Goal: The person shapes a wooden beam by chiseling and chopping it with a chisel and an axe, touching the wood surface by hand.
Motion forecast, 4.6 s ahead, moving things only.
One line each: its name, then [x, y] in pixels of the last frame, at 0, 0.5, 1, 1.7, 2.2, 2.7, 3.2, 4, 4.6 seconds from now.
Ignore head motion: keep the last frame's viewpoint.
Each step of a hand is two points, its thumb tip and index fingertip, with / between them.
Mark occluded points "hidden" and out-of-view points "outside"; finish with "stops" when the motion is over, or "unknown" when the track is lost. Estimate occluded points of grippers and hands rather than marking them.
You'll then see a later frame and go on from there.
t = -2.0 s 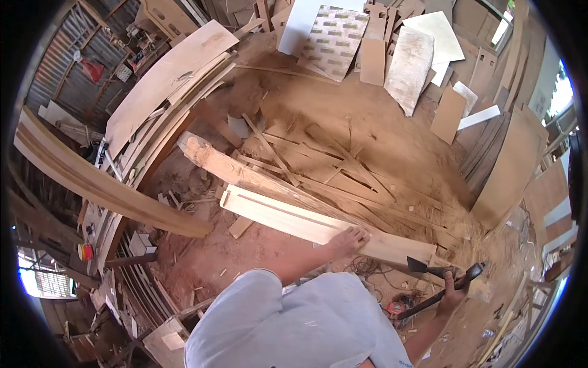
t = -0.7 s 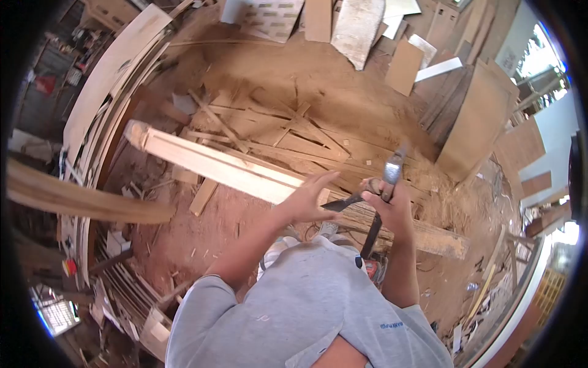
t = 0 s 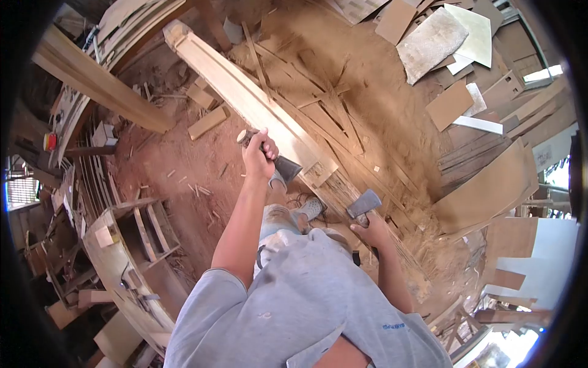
axe with dark handle: [366, 221] [362, 221] [367, 204] [366, 187] [365, 158] [295, 112] [277, 123] [235, 55] [236, 57]
wide chisel with wooden handle: [269, 155] [275, 150] [277, 150] [283, 149] [277, 153] [278, 148] [277, 150] [281, 147] [284, 152]
left hand: [264, 131]/[260, 138] [273, 129]/[269, 137] [274, 129]/[270, 136] [287, 126]/[283, 134] [278, 132]/[277, 138] [285, 130]/[285, 135] [287, 136]/[286, 134] [290, 137]/[289, 139] [293, 141]/[292, 143]
right hand: [353, 226]/[365, 220] [351, 220]/[355, 220] [354, 206]/[358, 202] [350, 195]/[359, 190] [345, 167]/[354, 149] [283, 131]/[293, 106] [281, 135]/[284, 117] [241, 78]/[249, 55] [230, 79]/[249, 56]

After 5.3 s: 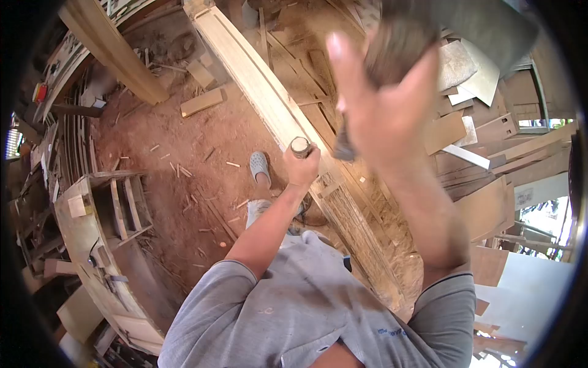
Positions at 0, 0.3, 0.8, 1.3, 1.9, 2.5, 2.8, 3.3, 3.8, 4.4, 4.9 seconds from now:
axe with dark handle: [404, 51] [314, 126] [323, 141] [398, 117] [397, 120] [395, 121] [391, 118] [353, 120] [346, 128] [348, 133] [342, 146]
wide chisel with wooden handle: [301, 154] [302, 155] [305, 157] [301, 159] [310, 156] [314, 151] [317, 147] [317, 151] [315, 151] [313, 154] [317, 159]
left hand: [313, 145]/[311, 147] [317, 146]/[313, 145] [317, 149]/[316, 148] [306, 139]/[301, 143] [317, 137]/[315, 143] [326, 139]/[324, 141] [330, 136]/[329, 137] [329, 140]/[327, 139] stops
right hand: [327, 72]/[350, 59] [317, 143]/[327, 128] [333, 153]/[338, 143] [373, 128]/[388, 100] [376, 135]/[390, 106] [375, 134]/[389, 108] [372, 131]/[385, 104] [349, 140]/[353, 116] [349, 145]/[353, 123] [350, 151]/[354, 124] [348, 155]/[351, 139]

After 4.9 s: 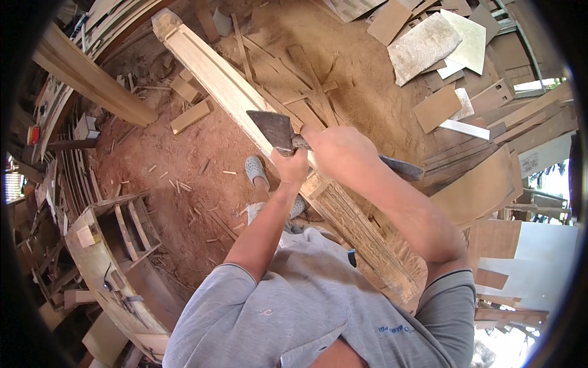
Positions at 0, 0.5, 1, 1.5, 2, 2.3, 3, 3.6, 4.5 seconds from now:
axe with dark handle: [308, 144] [413, 36] [400, 88] [297, 66] [313, 128] [363, 90] [324, 160] [382, 149] [340, 144]
wide chisel with wooden handle: [292, 159] [291, 155] [290, 154] [293, 158] [295, 160] [296, 160] [302, 176] [308, 167] [310, 172]
left hand: [300, 140]/[299, 140] [301, 142]/[297, 147] [301, 142]/[298, 147] [303, 145]/[300, 150] [305, 148]/[304, 150] [305, 149]/[303, 155] [304, 154]/[301, 155] [314, 144]/[311, 153] [322, 158]/[320, 153]
right hand: [314, 153]/[316, 135] [322, 46]/[351, 35] outside [306, 95]/[322, 75] [320, 146]/[327, 128] [319, 109]/[336, 98] [332, 175]/[335, 157] [372, 167]/[384, 147] [351, 168]/[353, 152]

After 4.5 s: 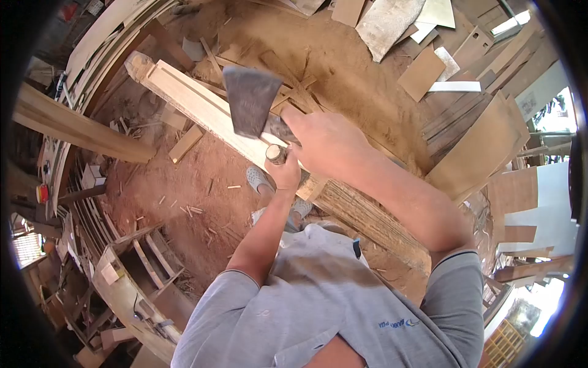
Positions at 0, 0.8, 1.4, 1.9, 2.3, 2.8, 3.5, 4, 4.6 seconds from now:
axe with dark handle: [280, 126] [382, 186] [380, 203] [367, 185] [328, 123] [245, 124] [276, 150] [268, 138] [261, 133]
wide chisel with wooden handle: [285, 164] [294, 195] [296, 194] [282, 164] [281, 167] [277, 168] [283, 173] [286, 173] [291, 176]
left hand: [292, 148]/[290, 144] [301, 214]/[311, 187] [304, 199]/[302, 185] [285, 144]/[280, 153] [287, 149]/[286, 157] [282, 149]/[279, 154] [290, 151]/[286, 151] [292, 154]/[290, 161] [293, 156]/[292, 163]
right hand: [297, 145]/[297, 130] [368, 193]/[378, 192] [367, 206]/[376, 208] [352, 189]/[362, 186] [320, 140]/[330, 119] [255, 134]/[255, 125] [279, 154]/[273, 142] [272, 144]/[267, 132] [277, 147]/[277, 140]

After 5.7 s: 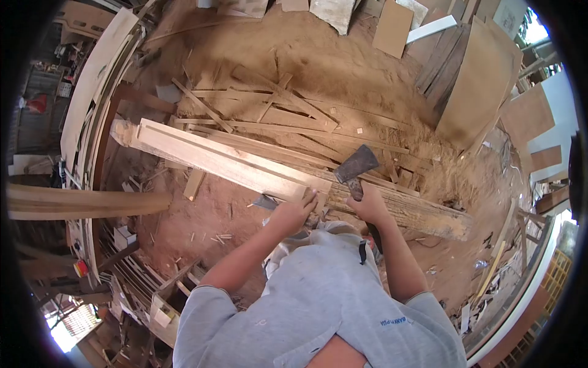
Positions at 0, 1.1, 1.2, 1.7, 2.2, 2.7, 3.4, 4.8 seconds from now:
axe with dark handle: [356, 190] [335, 186] [332, 184] [301, 176] [335, 233] [356, 242] [341, 230] [329, 204]
wide chisel with wooden handle: [283, 208] [283, 209] [269, 205] [240, 189] [292, 197] [299, 192] [294, 190] [247, 171]
left hand: [301, 221]/[316, 199] [294, 208]/[298, 182] [285, 202]/[292, 180] [259, 200]/[258, 179] [319, 227]/[323, 200] [322, 207]/[325, 195] [319, 202]/[319, 192] [267, 176]/[266, 169]
right hand: [346, 200]/[357, 193] [317, 191]/[334, 183] [314, 188]/[331, 180] [284, 175]/[300, 173] [323, 227]/[329, 228] [344, 226]/[349, 233] [326, 228]/[341, 229] [314, 203]/[323, 206]

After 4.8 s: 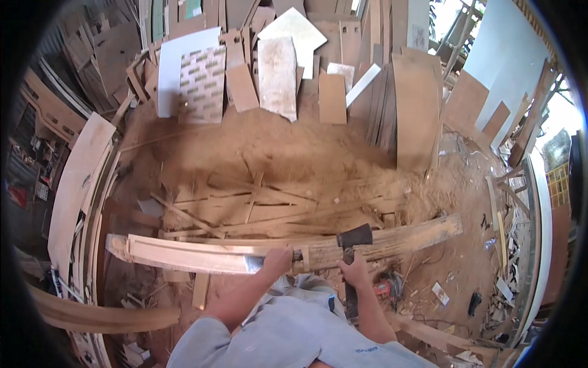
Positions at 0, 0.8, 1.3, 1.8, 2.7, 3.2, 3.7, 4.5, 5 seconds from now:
axe with dark handle: [350, 259] [304, 240] [316, 254] [346, 242] [286, 213] [280, 229] [298, 240] [198, 250] [259, 262]
wide chisel with wooden handle: [273, 260] [255, 257] [225, 236] [261, 246] [273, 245] [271, 251] [193, 268] [123, 245] [155, 261]
pale grooved wooden beam: [215, 257] [215, 257] [215, 257] [215, 257] [215, 257] [215, 257] [215, 257] [213, 257] [262, 263]
left hand: [291, 259]/[288, 253] [274, 269]/[275, 260] [226, 211]/[227, 218] [254, 224]/[253, 234] [274, 225]/[273, 232] [265, 232]/[263, 240] [202, 261]/[197, 266] [128, 242]/[123, 242] [162, 264]/[160, 262]
right hand: [339, 263]/[346, 262] [289, 243]/[301, 242] [303, 256]/[313, 255] [335, 248]/[342, 248] [291, 223]/[289, 214] [287, 232]/[281, 224] [287, 252]/[300, 247] [193, 258]/[200, 247] [248, 267]/[263, 261]

